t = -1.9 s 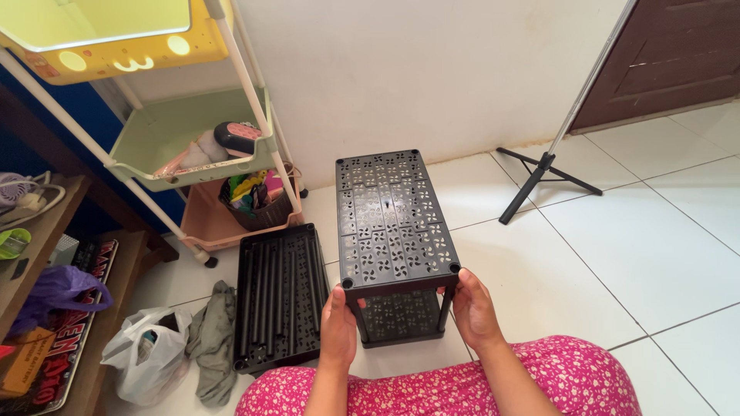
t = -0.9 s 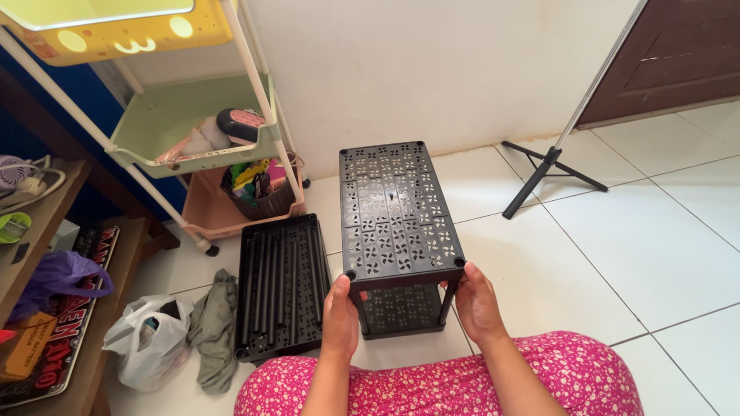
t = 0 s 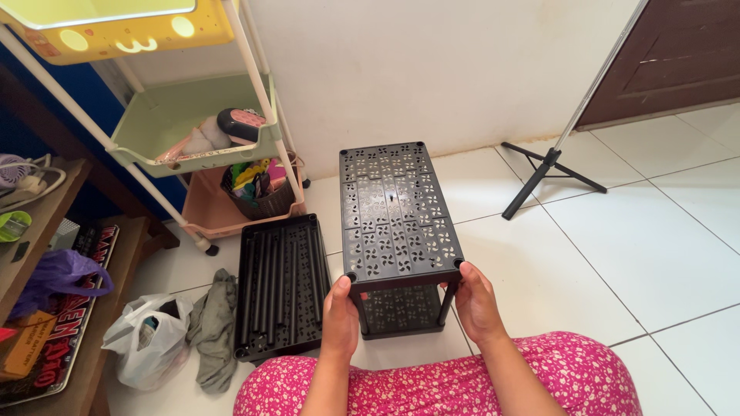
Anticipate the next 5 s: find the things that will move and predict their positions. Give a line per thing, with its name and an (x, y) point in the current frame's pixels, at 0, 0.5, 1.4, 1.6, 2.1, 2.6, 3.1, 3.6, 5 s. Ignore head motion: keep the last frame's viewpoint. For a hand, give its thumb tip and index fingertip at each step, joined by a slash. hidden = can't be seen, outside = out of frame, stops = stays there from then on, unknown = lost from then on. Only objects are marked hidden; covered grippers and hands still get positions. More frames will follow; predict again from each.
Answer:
left hand: (342, 278)/(359, 285) (343, 280)/(360, 284) (344, 279)/(363, 279) (344, 279)/(366, 280) (344, 279)/(363, 293) (382, 294)/(372, 282) (383, 294)/(374, 288) (375, 284)/(373, 292) (347, 276)/(360, 293)
right hand: (467, 264)/(449, 265) (467, 264)/(449, 266) (466, 264)/(447, 269) (469, 263)/(446, 273) (467, 263)/(444, 276) (431, 289)/(445, 275) (432, 286)/(442, 273) (432, 283)/(441, 275) (457, 269)/(440, 277)

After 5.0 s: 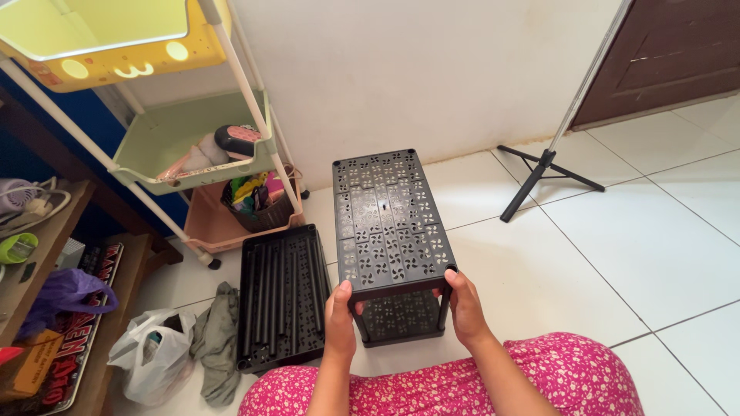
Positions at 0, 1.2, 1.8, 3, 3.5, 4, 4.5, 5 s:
black perforated plastic rack: (391, 225) (391, 225) (393, 224) (394, 229) (399, 241) stops
left hand: (343, 283)/(357, 299) (347, 285)/(358, 300) (346, 284)/(348, 269) (346, 288)/(349, 265) (348, 292)/(342, 265) (369, 247)/(350, 234) (369, 254)/(352, 240) (366, 254)/(353, 241)
right hand: (452, 272)/(436, 281) (454, 266)/(435, 265) (455, 269)/(450, 245) (457, 270)/(441, 257) (461, 277)/(453, 263) (463, 276)/(449, 260) (459, 269)/(451, 257) (433, 246)/(446, 237)

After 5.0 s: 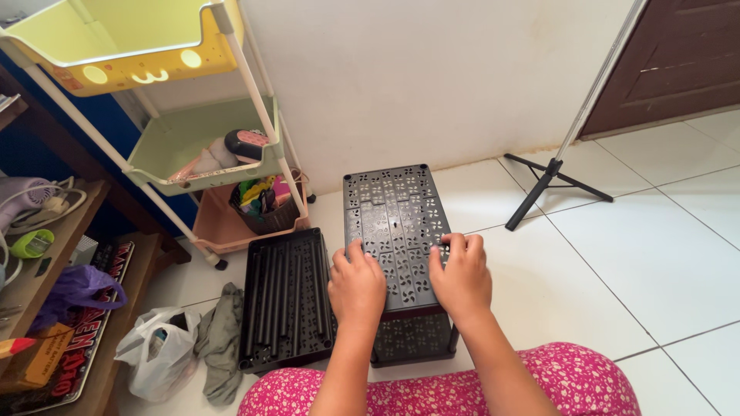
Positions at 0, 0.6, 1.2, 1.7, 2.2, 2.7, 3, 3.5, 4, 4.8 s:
left hand: (367, 257)/(355, 243) (365, 250)/(341, 239) (372, 255)/(345, 238) (364, 251)/(347, 242) (352, 239)/(349, 240) (356, 231)/(340, 223) (357, 232)/(347, 223) (356, 216)/(354, 215) (350, 203)/(348, 205) (360, 197)/(357, 200)
right hand: (433, 250)/(447, 242) (430, 248)/(462, 227) (433, 250)/(452, 222) (435, 246)/(446, 226) (430, 221)/(438, 231) (424, 219)/(433, 204) (420, 223)/(428, 205) (412, 198)/(428, 207) (407, 194)/(420, 197) (411, 184)/(420, 191)

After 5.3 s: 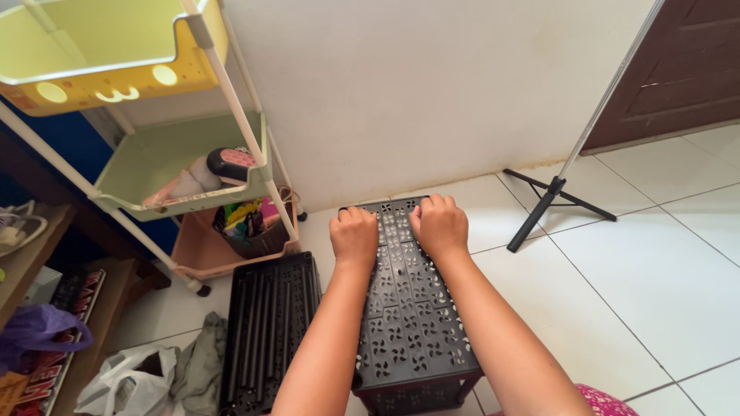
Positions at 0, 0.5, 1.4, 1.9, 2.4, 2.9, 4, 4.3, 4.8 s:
black perforated plastic rack: (405, 289) (405, 291) (405, 298) (411, 312) (422, 318) (424, 318) (424, 317) (425, 314) (417, 317)
left hand: (375, 216)/(360, 221) (372, 217)/(360, 214) (369, 225)/(354, 215) (374, 237)/(359, 225) (383, 239)/(371, 226) (386, 237)/(374, 225) (389, 229)/(377, 230) (390, 233)/(375, 228) (368, 227)/(365, 221)
right hand: (418, 209)/(425, 213) (415, 211)/(420, 200) (415, 218)/(422, 203) (424, 232)/(430, 215) (436, 239)/(443, 221) (442, 233)/(445, 221) (437, 224)/(446, 229) (433, 230)/(447, 225) (441, 225)/(450, 217)

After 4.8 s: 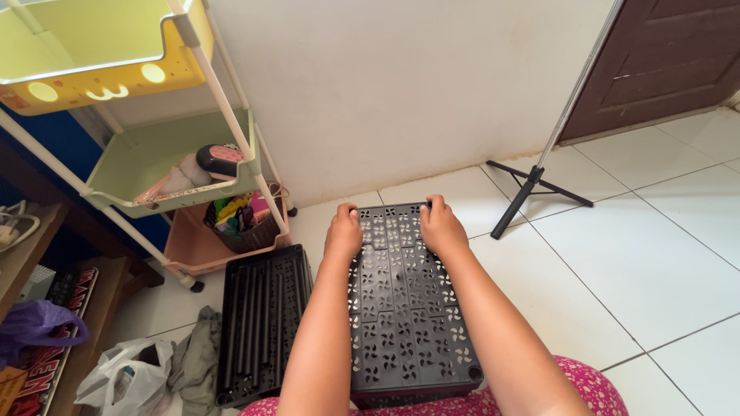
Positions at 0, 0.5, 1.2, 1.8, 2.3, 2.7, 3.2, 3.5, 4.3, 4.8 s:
left hand: (354, 211)/(351, 206) (354, 210)/(345, 208) (352, 208)/(344, 209) (348, 207)/(347, 211) (347, 209)/(351, 213) (348, 204)/(349, 213) (350, 202)/(352, 221) (349, 203)/(349, 221) (354, 198)/(345, 204) (376, 211)/(364, 213)
right hand: (423, 207)/(432, 199) (425, 204)/(440, 200) (431, 200)/(436, 202) (431, 199)/(435, 203) (432, 198)/(436, 203) (434, 199)/(432, 209) (428, 194)/(421, 216) (428, 198)/(422, 219) (422, 192)/(437, 191) (414, 207)/(423, 211)

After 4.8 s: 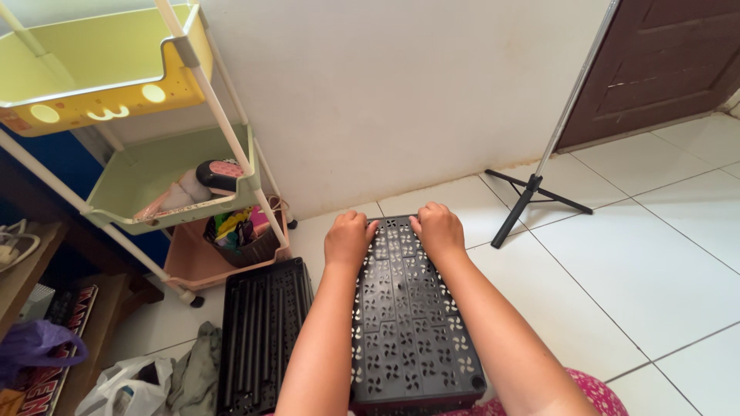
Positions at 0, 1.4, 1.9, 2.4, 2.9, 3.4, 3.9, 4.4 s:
black perforated plastic rack: (405, 306) (405, 312) (393, 271) (392, 268) (391, 265) (394, 263) (396, 263) (389, 263)
left hand: (374, 223)/(362, 225) (385, 323)/(365, 296) (356, 274)/(345, 267) (351, 280)/(328, 277) (352, 278)/(345, 281) (350, 280)/(342, 285) (345, 286)/(353, 288) (337, 316)/(344, 289)
right hand: (412, 218)/(422, 222) (416, 330)/(432, 287) (437, 265)/(449, 250) (434, 266)/(437, 269) (434, 263)/(435, 270) (437, 263)/(438, 274) (457, 290)/(441, 285) (461, 290)/(439, 311)

